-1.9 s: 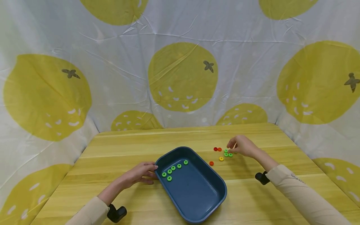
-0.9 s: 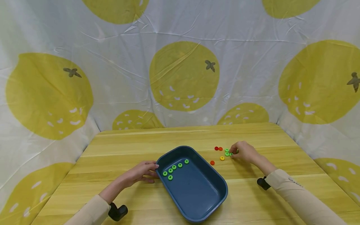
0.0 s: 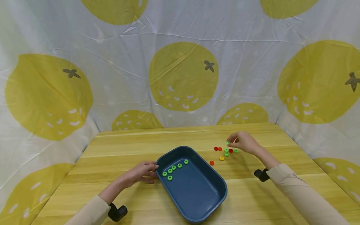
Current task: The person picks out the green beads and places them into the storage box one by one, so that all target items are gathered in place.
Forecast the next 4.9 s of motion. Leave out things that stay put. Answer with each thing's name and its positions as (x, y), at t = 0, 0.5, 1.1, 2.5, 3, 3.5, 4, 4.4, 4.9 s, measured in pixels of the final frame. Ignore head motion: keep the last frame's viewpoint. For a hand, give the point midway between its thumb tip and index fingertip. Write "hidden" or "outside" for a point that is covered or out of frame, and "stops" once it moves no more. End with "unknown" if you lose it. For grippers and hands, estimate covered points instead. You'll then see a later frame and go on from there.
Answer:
green ring bead: (228, 143) (216, 136) (187, 136) (175, 173) stops
right hand: (225, 145) (213, 138) (183, 138) (170, 175) (167, 160) (183, 145) (208, 142) (221, 148) (222, 155)

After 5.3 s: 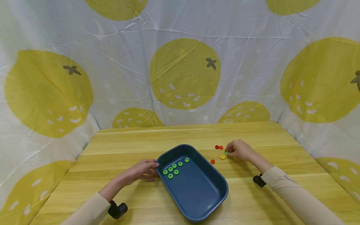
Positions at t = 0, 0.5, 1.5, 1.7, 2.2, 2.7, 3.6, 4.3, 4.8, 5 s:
green ring bead: (227, 153) (226, 147) (212, 134) (202, 132) (179, 144) (178, 163) (181, 169) stops
right hand: (224, 155) (223, 149) (208, 135) (198, 135) (175, 146) (173, 164) (173, 160) (185, 139) (209, 138) (215, 139)

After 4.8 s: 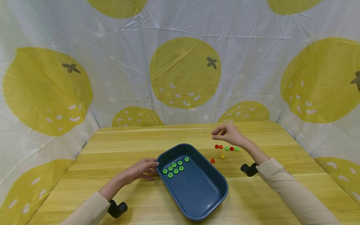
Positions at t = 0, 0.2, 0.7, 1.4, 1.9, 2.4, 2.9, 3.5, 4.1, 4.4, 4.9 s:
green ring bead: (227, 148) (227, 148) (227, 148) (227, 148) (226, 141) (211, 132) (191, 133) (181, 158) (185, 163) (187, 166) (187, 166)
right hand: (209, 137) (216, 139) (224, 144) (223, 149) (222, 142) (208, 133) (186, 134) (176, 159) (180, 167) (177, 163) (177, 143)

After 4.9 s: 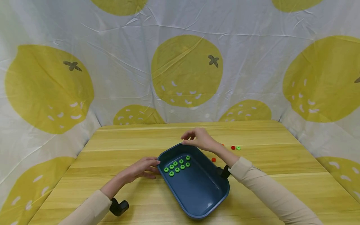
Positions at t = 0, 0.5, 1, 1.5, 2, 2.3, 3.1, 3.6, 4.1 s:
green ring bead: (238, 148) (238, 148) (238, 148) (238, 148) (239, 148) (239, 147) (226, 134) (193, 134) (174, 155)
right hand: (179, 142) (203, 132) (225, 128) (235, 135) (234, 149) (233, 149) (221, 135) (188, 136) (169, 157)

